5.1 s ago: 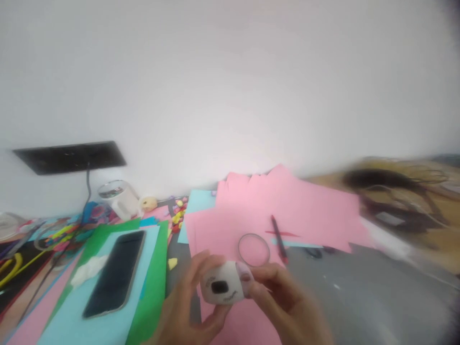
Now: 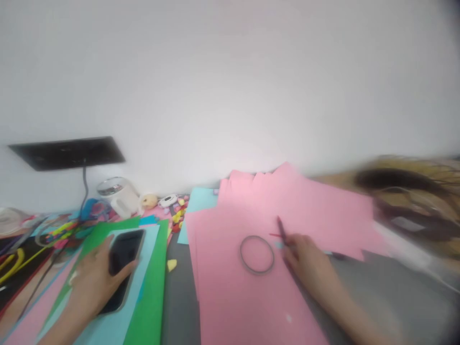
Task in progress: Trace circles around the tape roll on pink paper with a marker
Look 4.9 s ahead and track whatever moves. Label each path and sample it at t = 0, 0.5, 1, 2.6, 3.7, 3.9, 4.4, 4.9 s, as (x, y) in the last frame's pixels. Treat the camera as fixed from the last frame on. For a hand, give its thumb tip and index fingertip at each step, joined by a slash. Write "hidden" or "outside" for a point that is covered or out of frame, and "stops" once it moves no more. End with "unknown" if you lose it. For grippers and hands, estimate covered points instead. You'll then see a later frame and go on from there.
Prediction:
thin grey ring (tape roll): (257, 254) (257, 254) (257, 254) (261, 277) (247, 296) stops
red and black marker: (284, 237) (287, 237) (311, 242) (286, 283) (261, 228) stops
pink paper sheet: (252, 283) (252, 283) (252, 283) (246, 273) (242, 260) stops
right hand: (289, 249)/(286, 246) (292, 251)/(288, 244) (301, 250)/(302, 238) (268, 298)/(267, 272) (247, 230)/(249, 238) (247, 229)/(249, 238) (253, 237)/(248, 238) (253, 237)/(249, 240)

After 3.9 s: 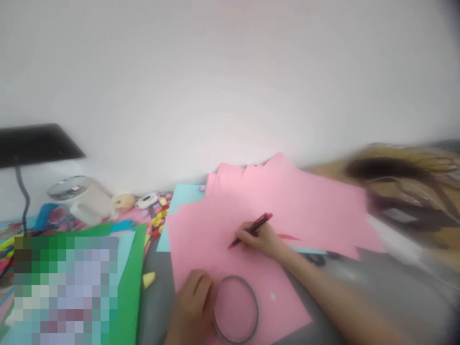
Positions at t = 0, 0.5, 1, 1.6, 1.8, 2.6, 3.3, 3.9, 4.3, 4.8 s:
thin grey ring (tape roll): (235, 309) (236, 309) (235, 309) (236, 309) (235, 309) (236, 309) (235, 308) (234, 308) (234, 303) (212, 303)
red and black marker: (251, 230) (254, 233) (253, 234) (252, 233) (254, 234) (253, 233) (254, 233) (251, 230) (260, 234) (274, 300)
left hand: (212, 283)/(216, 292) (212, 283)/(215, 291) (212, 282)/(216, 291) (213, 282)/(216, 291) (212, 281)/(216, 290) (213, 281)/(216, 290) (213, 282)/(216, 291) (212, 284)/(217, 288) outside/(228, 336) outside/(204, 336)
right hand: (236, 232)/(238, 242) (243, 241)/(237, 242) (242, 241)/(238, 245) (242, 240)/(239, 246) (241, 241)/(239, 246) (241, 241)/(238, 245) (242, 241)/(241, 245) (238, 234)/(234, 240) (244, 233)/(236, 235) (262, 343)/(252, 296)

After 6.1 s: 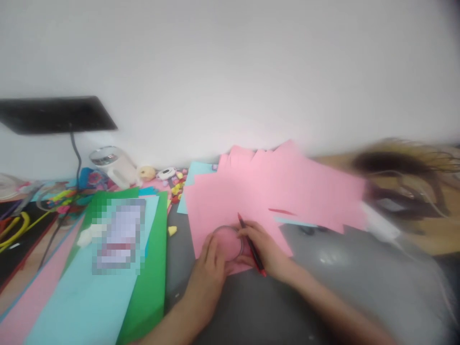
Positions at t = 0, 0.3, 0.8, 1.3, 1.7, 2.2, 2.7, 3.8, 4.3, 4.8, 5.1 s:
red and black marker: (252, 245) (253, 244) (239, 208) (226, 206) (220, 208) (224, 205) (254, 212) (273, 268) (258, 298) (266, 283) (273, 292)
left hand: (228, 261)/(224, 243) (223, 258)/(230, 241) (222, 254)/(229, 238) (224, 255)/(226, 241) (225, 253)/(226, 239) (223, 252)/(226, 240) (223, 249)/(228, 234) (226, 242)/(230, 234) (229, 252)/(230, 231) (228, 247)/(231, 232) (228, 250)/(231, 230)
right hand: (238, 258)/(237, 238) (241, 248)/(237, 234) (227, 209)/(228, 218) (218, 208)/(220, 218) (213, 214)/(216, 223) (220, 211)/(229, 217) (242, 214)/(247, 223) (253, 256)/(255, 265) (242, 291)/(232, 284) (251, 278)/(243, 273) (255, 282)/(247, 279)

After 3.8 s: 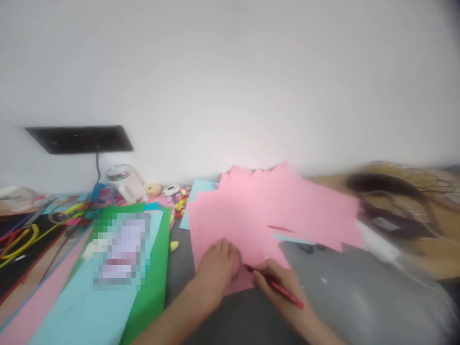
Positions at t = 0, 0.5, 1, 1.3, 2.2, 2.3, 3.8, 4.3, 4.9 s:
red and black marker: (274, 286) (259, 319) (267, 303) (275, 311) (235, 305) (233, 304) (192, 254) (207, 226) (288, 237)
left hand: (227, 259)/(231, 251) (230, 270)/(231, 247) (229, 264)/(232, 248) (229, 268)/(233, 247) (230, 276)/(232, 249) (229, 277)/(232, 249) (240, 268)/(237, 258) (228, 265)/(228, 249) (223, 273)/(228, 266)
right hand: (254, 273)/(256, 283) (243, 311)/(233, 302) (252, 297)/(244, 292) (256, 300)/(248, 297) (227, 308)/(219, 301) (224, 309)/(215, 297) (197, 272)/(196, 262) (204, 236)/(209, 229) (283, 232)/(281, 240)

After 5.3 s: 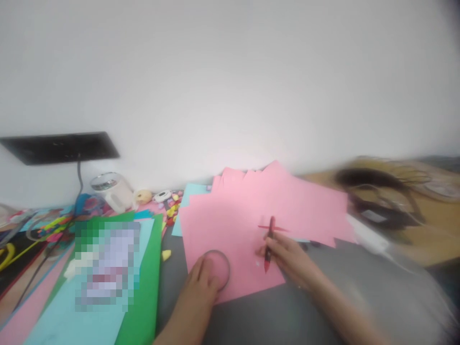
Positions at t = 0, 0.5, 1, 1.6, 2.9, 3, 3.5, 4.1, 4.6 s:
thin grey ring (tape roll): (214, 271) (246, 253) (255, 258) stops
red and black marker: (269, 244) (294, 242) (293, 245) (287, 240) (241, 219) (241, 219) (272, 221) (285, 228) (297, 274)
left hand: (209, 289)/(213, 285) (241, 272)/(247, 265) (245, 272)/(251, 271) (239, 273)/(239, 239) (254, 280)/(251, 267) (255, 278)/(252, 259) (258, 279)/(256, 252) (258, 276)/(263, 254) (260, 274)/(260, 263)
right hand: (269, 238)/(266, 245) (292, 234)/(285, 241) (292, 238)/(288, 245) (284, 233)/(284, 248) (238, 222)/(240, 223) (239, 222)/(241, 223) (265, 221)/(273, 225) (272, 229)/(279, 232) (283, 272)/(287, 276)

